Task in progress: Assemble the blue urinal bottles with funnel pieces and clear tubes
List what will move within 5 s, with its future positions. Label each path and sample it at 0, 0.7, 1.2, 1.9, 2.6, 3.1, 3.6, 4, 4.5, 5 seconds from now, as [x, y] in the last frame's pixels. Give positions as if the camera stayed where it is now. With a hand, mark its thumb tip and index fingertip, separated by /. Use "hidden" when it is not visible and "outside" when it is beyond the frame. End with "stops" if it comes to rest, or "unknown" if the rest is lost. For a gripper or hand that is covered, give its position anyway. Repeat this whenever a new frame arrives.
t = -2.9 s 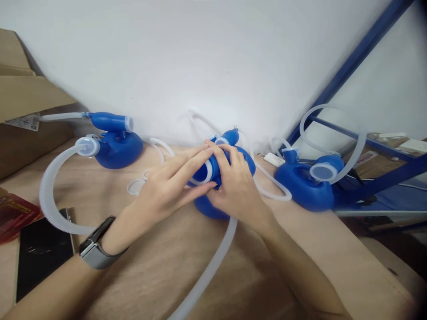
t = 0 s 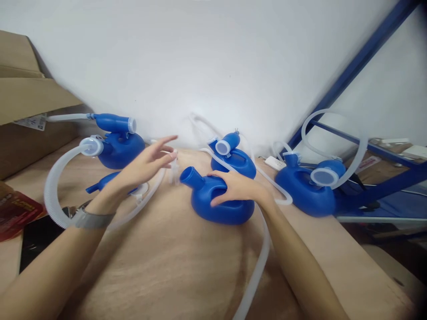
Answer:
blue funnel piece with handle: [110, 182] [110, 182] [110, 182] [110, 182] [112, 179] [124, 178] [125, 177] [117, 173] [174, 169] [196, 186]
blue urinal bottle: [222, 201] [221, 201] [220, 200] [217, 202] [218, 202] [218, 201] [219, 202] [217, 203] [210, 222] [210, 222]
white plastic ring: hidden [138, 171] [138, 171] [138, 171] [137, 176] [140, 174] [143, 170] [148, 167] hidden hidden
white plastic ring: [173, 156] [188, 171] [188, 177] [184, 177] stops
translucent lid with strap: [140, 189] [140, 189] [140, 189] [140, 189] [140, 189] [144, 183] [149, 175] [154, 167] [209, 157] [239, 176]
left hand: [178, 154]/[179, 145] [196, 178]/[195, 165] [201, 182]/[203, 162] [185, 169]/[187, 155] [132, 168]/[121, 165] [171, 175]/[165, 179] [157, 182]/[152, 184] [151, 170]/[157, 153] [210, 186]/[208, 125] [202, 202]/[219, 156]
right hand: [210, 206]/[206, 174] [209, 204]/[204, 174] [209, 204]/[200, 175] [209, 200]/[203, 176] [209, 199]/[204, 177] [210, 199]/[204, 176] [209, 198]/[203, 177] [207, 193]/[201, 169] [184, 217]/[214, 150] [294, 161]/[238, 117]

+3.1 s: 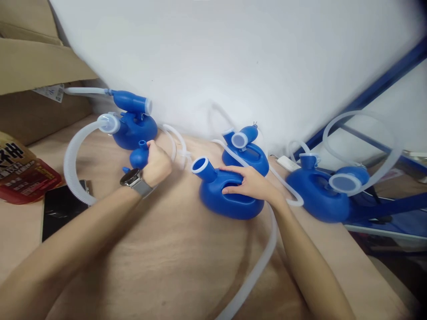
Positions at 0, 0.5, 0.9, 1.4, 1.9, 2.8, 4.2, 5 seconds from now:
blue funnel piece with handle: [139, 159] [139, 158] [143, 152] [222, 152] [239, 174] [270, 182] [219, 123] [146, 159]
blue urinal bottle: [230, 194] [231, 195] [231, 195] [237, 213] [237, 213] [237, 213] [237, 213] [232, 196]
white plastic ring: [154, 157] [160, 154] [168, 150] hidden hidden hidden hidden hidden
translucent lid with strap: [156, 166] [163, 160] [172, 151] [245, 145] [284, 170] [289, 180] [237, 103] [163, 152]
left hand: [183, 162]/[175, 165] [168, 167]/[163, 169] [170, 153]/[175, 137] [244, 176]/[244, 110] [227, 192]/[255, 146] [242, 192]/[257, 167] [218, 144]/[218, 91] [160, 154]/[151, 148]
right hand: [222, 190]/[217, 167] [222, 190]/[217, 168] [221, 184]/[218, 159] [204, 205]/[254, 138] [383, 157]/[286, 103] [374, 173]/[275, 98] [216, 172]/[220, 139] [221, 199]/[213, 166]

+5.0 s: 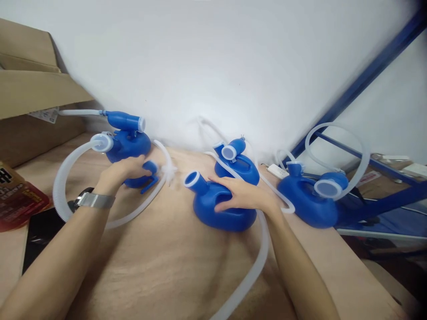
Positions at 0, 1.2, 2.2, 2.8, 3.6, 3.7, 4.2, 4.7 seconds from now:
blue urinal bottle: [224, 208] [222, 208] [224, 213] [222, 211] [223, 210] [222, 212] [223, 215] [222, 217]
clear corrugated tube with cap: [259, 265] [269, 273] [264, 269] [263, 251] [263, 248] [262, 250] [263, 260] [263, 264]
left hand: [154, 169]/[144, 163] [203, 182]/[195, 162] [199, 177]/[196, 165] [205, 186]/[204, 164] [203, 185]/[206, 170] [203, 186]/[207, 172] [205, 185]/[205, 165] [207, 179]/[198, 166]
right hand: [214, 211]/[205, 178] [218, 197]/[216, 182] [216, 201]/[213, 183] [218, 203]/[214, 185] [219, 204]/[216, 189] [219, 204]/[215, 189] [211, 188]/[213, 185] [206, 187]/[208, 189]

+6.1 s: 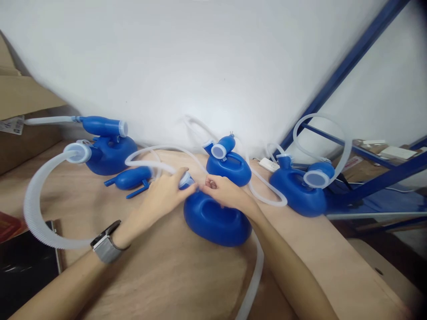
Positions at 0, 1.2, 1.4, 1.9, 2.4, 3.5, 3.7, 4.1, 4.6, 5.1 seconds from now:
blue funnel piece with handle: [131, 178] [127, 165] [147, 156] [175, 166] [167, 156] [174, 174] [179, 181] [198, 180] [165, 129] [164, 132]
clear corrugated tube with cap: [258, 267] [260, 246] [274, 194] [281, 193] [284, 193] [293, 177] [294, 176] [289, 175] [287, 168] [283, 153]
translucent lid with strap: [153, 172] [124, 142] [95, 124] [131, 141] [120, 143] [119, 162] [123, 177] [155, 177] [89, 115] [102, 124]
left hand: [196, 182]/[188, 168] [138, 154]/[125, 136] [131, 139]/[130, 116] [161, 152]/[158, 137] [152, 147]/[140, 131] [154, 164]/[140, 145] [159, 174]/[142, 147] [185, 178]/[172, 152] [128, 107]/[122, 103] [134, 107]/[131, 109]
right hand: [197, 186]/[211, 190] [169, 286]/[167, 279] [193, 223]/[201, 222] [214, 196]/[207, 191] [226, 177]/[218, 184] [229, 193]/[211, 173] [229, 194]/[211, 178] [220, 182]/[218, 187] [216, 176]/[204, 174] [254, 151]/[240, 153]

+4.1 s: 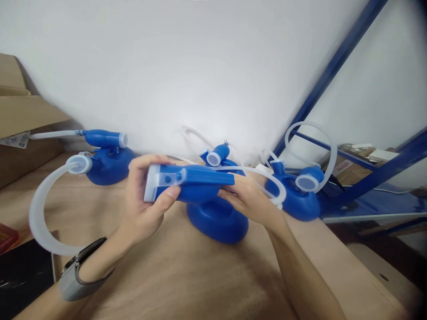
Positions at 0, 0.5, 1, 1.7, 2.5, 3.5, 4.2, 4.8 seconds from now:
blue funnel piece with handle: [190, 185] [161, 142] [161, 144] [165, 151] [174, 156] stops
clear corrugated tube with cap: [274, 179] [268, 172] [265, 159] [269, 159] [272, 159] [266, 152] [261, 155] [261, 157]
translucent lid with strap: [151, 183] [102, 134] [110, 140] [119, 147] [134, 153] [143, 139] [132, 156] [131, 155]
small metal hose clamp: hidden hidden [241, 160] [227, 157] [236, 158] [219, 160] [208, 160] [209, 160]
left hand: [179, 184]/[167, 161] [130, 126]/[125, 122] [134, 125]/[131, 126] [143, 136]/[140, 135] [154, 137]/[158, 151] [155, 136]/[154, 144] [154, 139]/[151, 145] [156, 139]/[150, 141]
right hand: [213, 188]/[211, 192] [207, 181]/[197, 180] [239, 158]/[230, 160] [221, 159]/[215, 165] [233, 163]/[227, 154] [222, 166]/[219, 161] [213, 166]/[216, 161] [212, 167]/[214, 162]

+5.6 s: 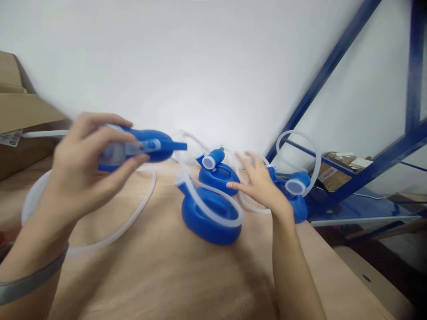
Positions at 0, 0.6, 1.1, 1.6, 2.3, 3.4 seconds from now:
blue funnel piece with handle: [140, 147] [181, 191] [178, 195] [185, 189] [197, 170] [174, 156]
blue urinal bottle: [211, 215] [217, 217] [210, 223] [199, 234] [197, 204] [172, 179]
clear corrugated tube with cap: [212, 213] [232, 246] [234, 263] [228, 278] [184, 238] [137, 155]
translucent lid with strap: [113, 151] [149, 168] [166, 175] [186, 165] [211, 165] [190, 155]
small metal hose clamp: [184, 166] [184, 199] [185, 224] [176, 220] [178, 168] hidden
assembled blue urinal bottle with funnel and tube: [105, 164] [105, 164] [105, 164] [105, 164] [105, 164] [105, 206]
left hand: [150, 158]/[141, 147] [156, 208]/[174, 202] [180, 173]/[163, 164] [196, 167]/[188, 169] [116, 175]/[108, 164] [169, 226]/[159, 226]
right hand: [227, 183]/[234, 155] [218, 208]/[216, 200] [201, 208]/[203, 201] [195, 220]/[197, 217] [198, 190]/[201, 191] [154, 210]/[150, 199]

